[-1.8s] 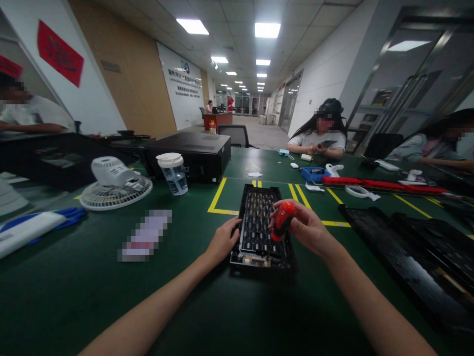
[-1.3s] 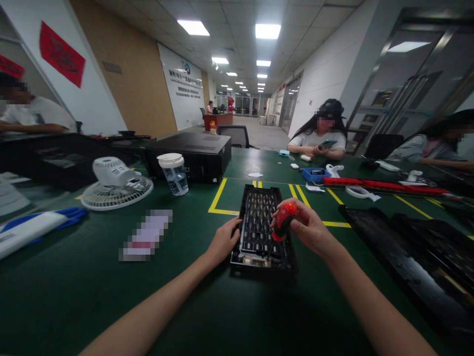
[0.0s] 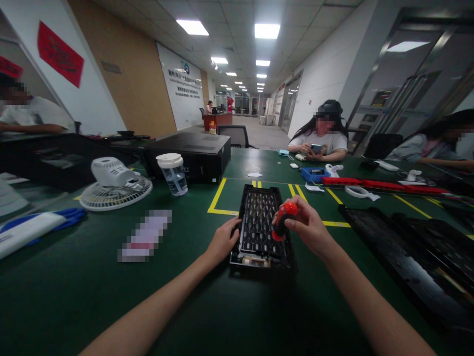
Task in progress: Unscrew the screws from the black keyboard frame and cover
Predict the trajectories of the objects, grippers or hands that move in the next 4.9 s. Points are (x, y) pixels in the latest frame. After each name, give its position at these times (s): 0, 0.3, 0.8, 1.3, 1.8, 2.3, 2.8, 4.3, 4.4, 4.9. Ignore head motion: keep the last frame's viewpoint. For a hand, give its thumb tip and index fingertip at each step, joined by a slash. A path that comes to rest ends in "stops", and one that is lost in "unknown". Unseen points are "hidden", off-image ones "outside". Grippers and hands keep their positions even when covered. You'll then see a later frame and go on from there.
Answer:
right hand: (286, 222)/(290, 212) (283, 223)/(290, 213) (281, 219)/(293, 213) (280, 218)/(292, 214) (279, 216)/(293, 215) (280, 215)/(292, 210) (285, 218)/(294, 210) (297, 206)/(279, 207) stops

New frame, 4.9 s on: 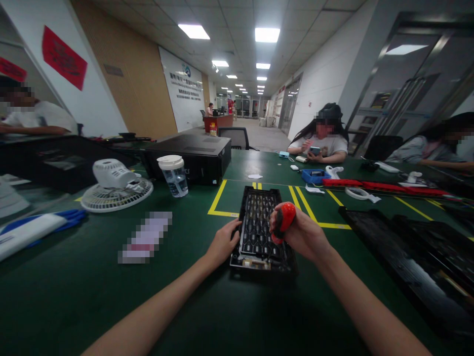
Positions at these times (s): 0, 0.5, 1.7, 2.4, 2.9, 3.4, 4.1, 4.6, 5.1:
right hand: (295, 210)/(279, 210) (295, 218)/(282, 209) (302, 218)/(283, 210) (295, 222)/(278, 212) (292, 221)/(282, 211) (288, 222)/(287, 214) (286, 224)/(276, 209) (292, 223)/(277, 210) (293, 224)/(281, 211)

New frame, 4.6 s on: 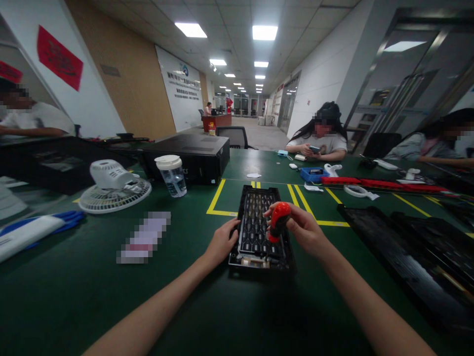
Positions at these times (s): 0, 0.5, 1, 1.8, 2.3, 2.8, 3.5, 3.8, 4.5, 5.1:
red and black screwdriver: (276, 223) (278, 224) (276, 225) (280, 223) (286, 222) (284, 222) (282, 223) (283, 223) (303, 212) (308, 214)
left hand: (237, 230)/(242, 222) (236, 230)/(241, 221) (236, 230)/(241, 221) (236, 230)/(241, 222) (237, 230)/(242, 221) (237, 230)/(241, 222) (237, 230)/(242, 222) (237, 231)/(242, 222) (245, 230)/(249, 226) (260, 237)/(258, 233)
right hand: (288, 221)/(273, 208) (289, 221)/(278, 209) (284, 225)/(278, 212) (281, 221)/(290, 212) (295, 212)/(285, 209) (298, 208)/(284, 212) (295, 210)/(283, 211) (296, 209)/(282, 210) (329, 194)/(310, 193) (336, 196)/(318, 195)

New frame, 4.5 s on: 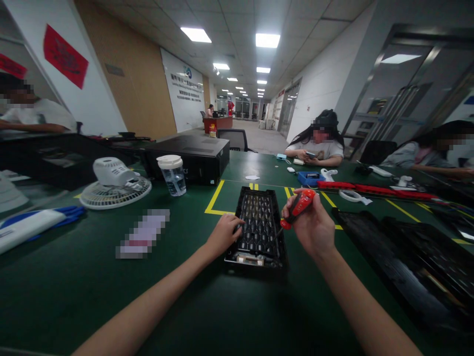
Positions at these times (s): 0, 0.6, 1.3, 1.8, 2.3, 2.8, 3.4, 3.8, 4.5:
red and black screwdriver: (294, 211) (298, 213) (302, 213) (303, 214) (314, 216) (308, 225) (306, 229) (307, 236) (307, 239)
left hand: (242, 228)/(245, 225) (256, 236)/(254, 232) (258, 231)/(257, 229) (248, 251)/(249, 246) (247, 259)/(246, 251) (249, 265)/(249, 257) (248, 264)/(251, 258) (249, 268)/(253, 263) (250, 274)/(259, 270)
right hand: (317, 195)/(300, 194) (323, 197)/(307, 195) (329, 196)/(311, 195) (333, 197)/(315, 195) (366, 201)/(328, 201) (354, 207)/(321, 213) (353, 211)/(318, 218) (357, 221)/(318, 230) (357, 224)/(316, 234)

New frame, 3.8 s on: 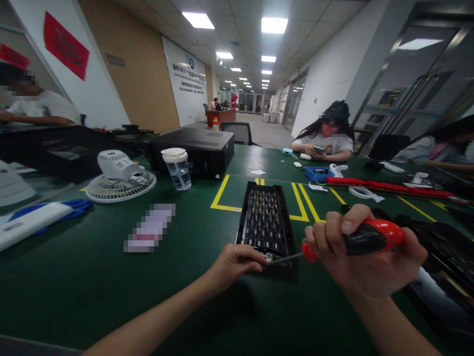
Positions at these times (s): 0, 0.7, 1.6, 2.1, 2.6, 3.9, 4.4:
red and black screwdriver: (344, 242) (345, 247) (315, 219) (270, 206) (261, 208) (256, 211) (254, 213)
left hand: (262, 269)/(266, 264) (265, 276)/(273, 271) (238, 232)/(244, 226) (241, 234)/(242, 220) (240, 234)/(243, 222) (241, 234)/(244, 222) (241, 234)/(245, 226)
right hand: (415, 227)/(363, 237) (415, 232)/(362, 243) (353, 195)/(321, 207) (288, 183)/(269, 194) (273, 186)/(257, 196) (267, 190)/(252, 200) (266, 193)/(248, 202)

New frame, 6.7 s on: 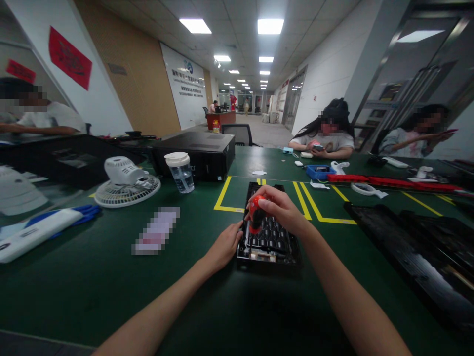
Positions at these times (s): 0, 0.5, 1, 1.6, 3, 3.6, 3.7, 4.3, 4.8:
right hand: (260, 202)/(254, 203) (255, 203)/(256, 205) (256, 196)/(257, 196) (262, 192)/(245, 197) (259, 198)/(252, 199) (259, 201)/(257, 198) (258, 201)/(258, 198) (257, 203)/(259, 199) (253, 204)/(257, 199)

